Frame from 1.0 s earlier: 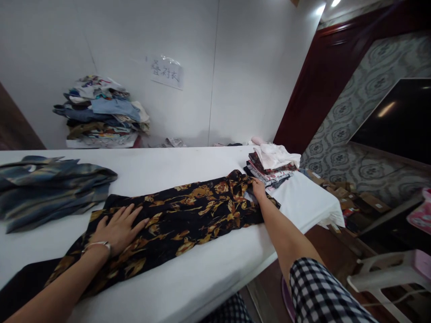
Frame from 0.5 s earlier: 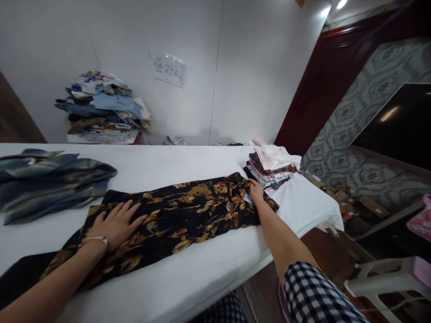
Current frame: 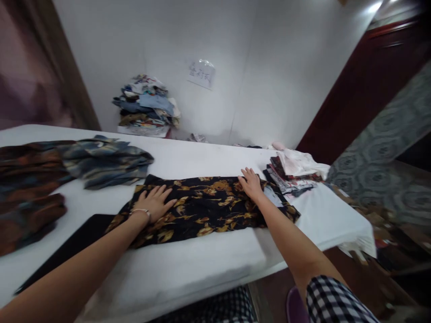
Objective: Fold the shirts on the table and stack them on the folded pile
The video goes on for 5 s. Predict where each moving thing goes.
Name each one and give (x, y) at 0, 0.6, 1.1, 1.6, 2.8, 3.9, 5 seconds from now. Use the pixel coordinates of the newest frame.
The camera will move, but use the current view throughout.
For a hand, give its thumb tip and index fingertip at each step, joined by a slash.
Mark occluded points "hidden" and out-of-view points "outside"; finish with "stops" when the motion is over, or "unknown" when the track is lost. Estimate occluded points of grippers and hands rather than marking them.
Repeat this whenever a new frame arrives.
black shirt with gold floral print: (202, 208) (216, 209) (216, 208) (217, 208) (232, 204) (225, 205) (226, 205)
left hand: (173, 200)/(171, 189) (154, 186)/(147, 183) (161, 194)/(151, 191) (158, 204)/(149, 201) (200, 194)/(196, 192) (201, 171)/(195, 172) (200, 199)/(196, 189)
right hand: (240, 179)/(241, 172) (228, 196)/(228, 189) (227, 196)/(228, 189) (227, 195)/(227, 189) (231, 191)/(230, 186) (214, 191)/(207, 184) (238, 216)/(242, 201)

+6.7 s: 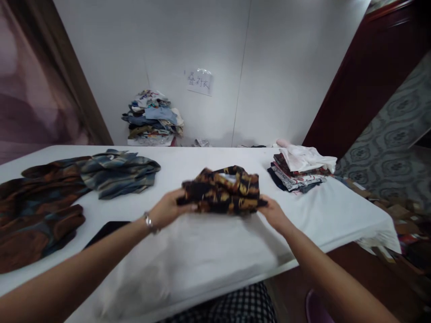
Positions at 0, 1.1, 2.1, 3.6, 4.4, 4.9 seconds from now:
black shirt with gold floral print: (222, 191) (216, 232) (216, 231) (208, 204) (210, 202) (202, 211)
left hand: (199, 206)/(198, 201) (192, 211)/(189, 219) (192, 193)/(190, 195) (187, 186)/(185, 185) (200, 220)/(209, 205) (194, 233)/(212, 223)
right hand: (254, 206)/(251, 199) (252, 214)/(252, 203) (243, 192)/(241, 186) (226, 187)/(225, 174) (229, 227)/(224, 232) (220, 208)/(214, 209)

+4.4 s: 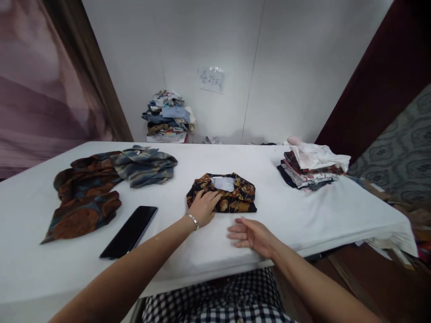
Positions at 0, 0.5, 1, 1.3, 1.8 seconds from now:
black shirt with gold floral print: (223, 194) (216, 201) (223, 199) (227, 200) (228, 203)
left hand: (214, 209)/(221, 196) (209, 219)/(225, 211) (222, 220)/(229, 205) (238, 213)/(236, 201) (237, 204)/(237, 205)
right hand: (240, 215)/(236, 220) (232, 199)/(226, 200) (242, 199)/(237, 199) (246, 208)/(242, 204) (245, 209)/(242, 205)

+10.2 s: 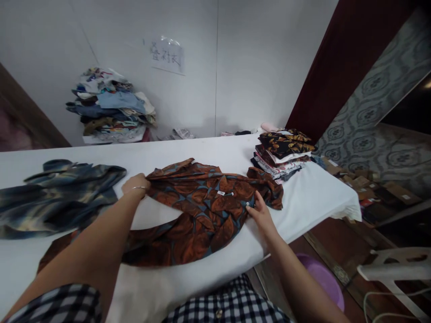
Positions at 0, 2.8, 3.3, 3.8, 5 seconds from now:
brown and teal patterned shirt: (202, 206) (125, 19) (197, 193) (200, 202) (196, 225)
right hand: (246, 206)/(253, 190) outside (267, 163)/(270, 160) (266, 177)/(270, 172) (199, 172)/(199, 171)

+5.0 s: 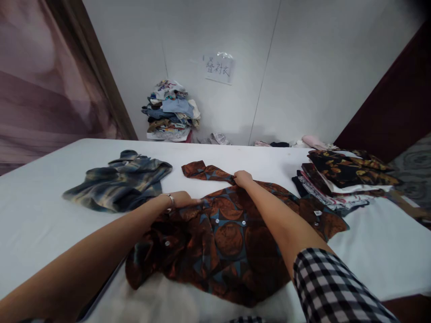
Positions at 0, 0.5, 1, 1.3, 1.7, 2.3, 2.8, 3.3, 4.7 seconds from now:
brown and teal patterned shirt: (226, 238) (228, 217) (227, 219) (228, 216) (227, 231) (225, 240) (223, 245) (220, 243) (221, 235)
left hand: (203, 201)/(189, 210) (191, 171)/(187, 174) (196, 198)/(195, 196) (184, 236)/(188, 218) (160, 270)/(155, 274) (190, 253)/(189, 239) (172, 244)/(169, 248) (145, 277)/(146, 278) unknown
right hand: (235, 179)/(234, 179) (270, 145)/(267, 142) (261, 214)/(255, 209) (247, 281)/(237, 260) (274, 293)/(262, 292) (234, 304)/(222, 300) (244, 319)/(232, 297) (267, 306)/(252, 296) outside

